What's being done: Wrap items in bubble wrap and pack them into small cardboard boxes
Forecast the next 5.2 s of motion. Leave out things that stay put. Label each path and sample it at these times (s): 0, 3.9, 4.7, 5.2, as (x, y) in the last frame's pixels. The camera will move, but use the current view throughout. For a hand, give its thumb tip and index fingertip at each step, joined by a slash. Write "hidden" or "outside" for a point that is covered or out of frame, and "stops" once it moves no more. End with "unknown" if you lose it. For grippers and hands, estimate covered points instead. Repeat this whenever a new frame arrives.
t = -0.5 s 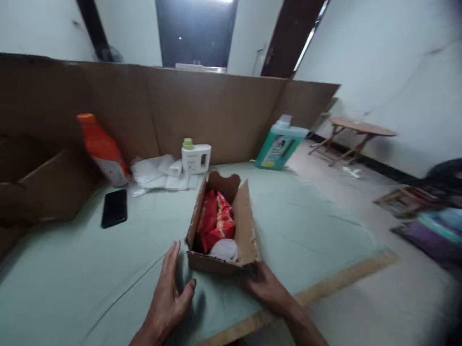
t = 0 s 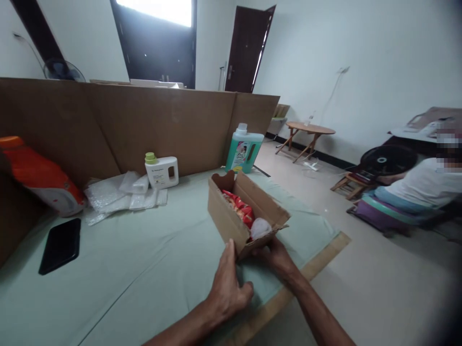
cardboard box with red packets and a white round item: (244, 215) (244, 175) stops
cardboard box with red packets and a pink-white pack: hidden (90, 284) (97, 263) (100, 253)
bubble wrap sheet: hidden hidden (138, 187) (197, 208)
left hand: (247, 288)/(230, 243) outside/(20, 321) unknown
right hand: (250, 249)/(254, 237) (160, 282)/(164, 273) (145, 186)/(135, 185) (205, 229)/(200, 222)

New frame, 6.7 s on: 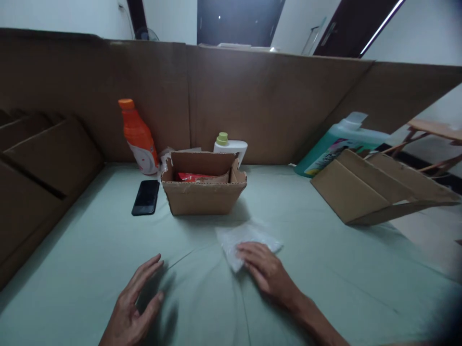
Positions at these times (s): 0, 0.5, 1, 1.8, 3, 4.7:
cardboard box with red packets and a pink-white pack: (204, 185) (204, 185) (204, 185) (204, 185) (204, 185) (196, 236)
bubble wrap sheet: (247, 241) (186, 294) (187, 289) (184, 275) (202, 285) (167, 245)
left hand: (161, 288)/(165, 261) outside/(185, 306) (166, 340)/(183, 316) (172, 300)/(170, 269) (186, 285)/(196, 255) (149, 284)/(164, 271)
right hand: (245, 258)/(232, 254) (209, 285)/(195, 271) (221, 331)/(191, 310) (199, 296)/(187, 288) (206, 295)/(198, 258) (171, 233)/(162, 237)

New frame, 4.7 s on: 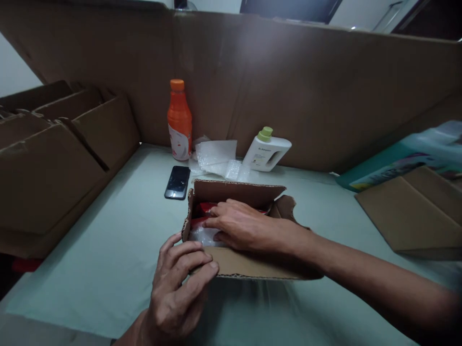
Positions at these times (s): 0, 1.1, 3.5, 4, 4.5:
cardboard box with red packets and a pink-white pack: (242, 235) (221, 230) hidden hidden hidden
cardboard box with white and purple tissue packs: (43, 183) (43, 183) (43, 183) (43, 183) (43, 208)
left hand: (198, 274)/(220, 267) (192, 259)/(177, 231) (251, 326)/(262, 303) (59, 200)/(38, 174) (1, 249)/(21, 245)
right hand: (214, 226)/(205, 229) (249, 260)/(248, 245) unknown

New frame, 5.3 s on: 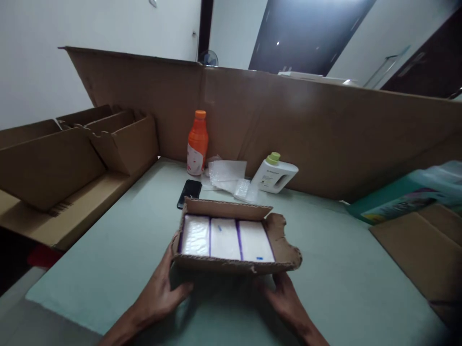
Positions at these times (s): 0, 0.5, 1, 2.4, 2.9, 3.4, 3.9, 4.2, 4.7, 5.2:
cardboard box with white and purple tissue packs: (231, 242) (234, 241) (228, 232) (258, 229) stops
bubble wrap sheet: (246, 190) (247, 191) (300, 213) (281, 276) (265, 293) (239, 287) (238, 284) (241, 287) (241, 287) (244, 300)
left hand: (190, 277)/(179, 236) (190, 257)/(181, 244) (196, 254)/(189, 236) (217, 246)/(207, 216) (236, 271)/(214, 233) (186, 264)/(193, 236) (216, 316)/(224, 280) (221, 230)/(211, 202) (204, 251)/(197, 225) (198, 292)/(198, 257)
right hand: (249, 275)/(247, 251) (253, 186)/(254, 183) (328, 221)/(322, 218) (290, 272)/(283, 268) (277, 279)/(269, 289) (295, 294)/(297, 279) (264, 308)/(256, 287) (284, 257)/(285, 238) (285, 270)/(284, 254) (277, 304)/(279, 277)

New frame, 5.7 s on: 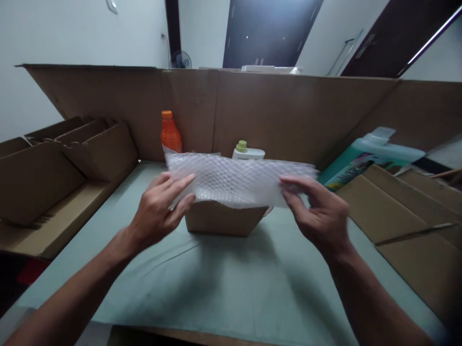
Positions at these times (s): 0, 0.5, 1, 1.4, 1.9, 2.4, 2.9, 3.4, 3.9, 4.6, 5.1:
cardboard box with white and purple tissue packs: (222, 213) (222, 213) (222, 213) (222, 213) (186, 216) (294, 228) (331, 222) (370, 215) (372, 211) (330, 197) (330, 197)
cardboard box with colorful snack bags: (101, 152) (101, 152) (101, 152) (101, 152) (101, 152) (101, 152) (101, 152) (101, 152) (101, 152) (101, 152) (106, 143)
bubble wrap sheet: (237, 181) (226, 195) (227, 195) (222, 192) (222, 192) (222, 192) (222, 192) hidden hidden hidden hidden
left hand: (188, 198)/(196, 188) (192, 198)/(203, 197) (224, 189)/(205, 199) (182, 208)/(178, 190) (165, 228)/(159, 214) (254, 223)/(255, 201) (274, 223)/(265, 200) (263, 235)/(267, 228) (262, 234)/(267, 229) unknown
right hand: (282, 193)/(274, 185) (255, 195)/(257, 202) (246, 188)/(244, 194) (274, 211)/(272, 202) (220, 237)/(223, 223) (306, 265)/(322, 255) (331, 251)/(368, 244) (352, 237)/(393, 244) (352, 240)/(370, 243) (231, 202)/(227, 201) (195, 194)/(194, 190)

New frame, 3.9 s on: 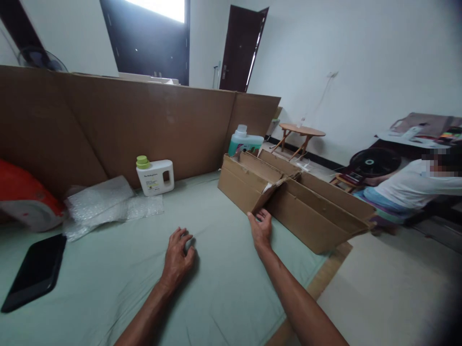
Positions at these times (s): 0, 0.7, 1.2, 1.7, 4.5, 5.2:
cardboard box with white and purple tissue packs: (249, 185) (211, 187) stops
cardboard box with colorful snack bags: outside outside outside hidden (142, 271) (125, 272)
bubble wrap sheet: hidden hidden hidden hidden (124, 203) (195, 235)
right hand: (247, 211)/(257, 206) (142, 231)/(140, 230) (90, 243)/(91, 236) (87, 242)/(88, 236) (133, 190)/(135, 190) (186, 233)/(187, 219)

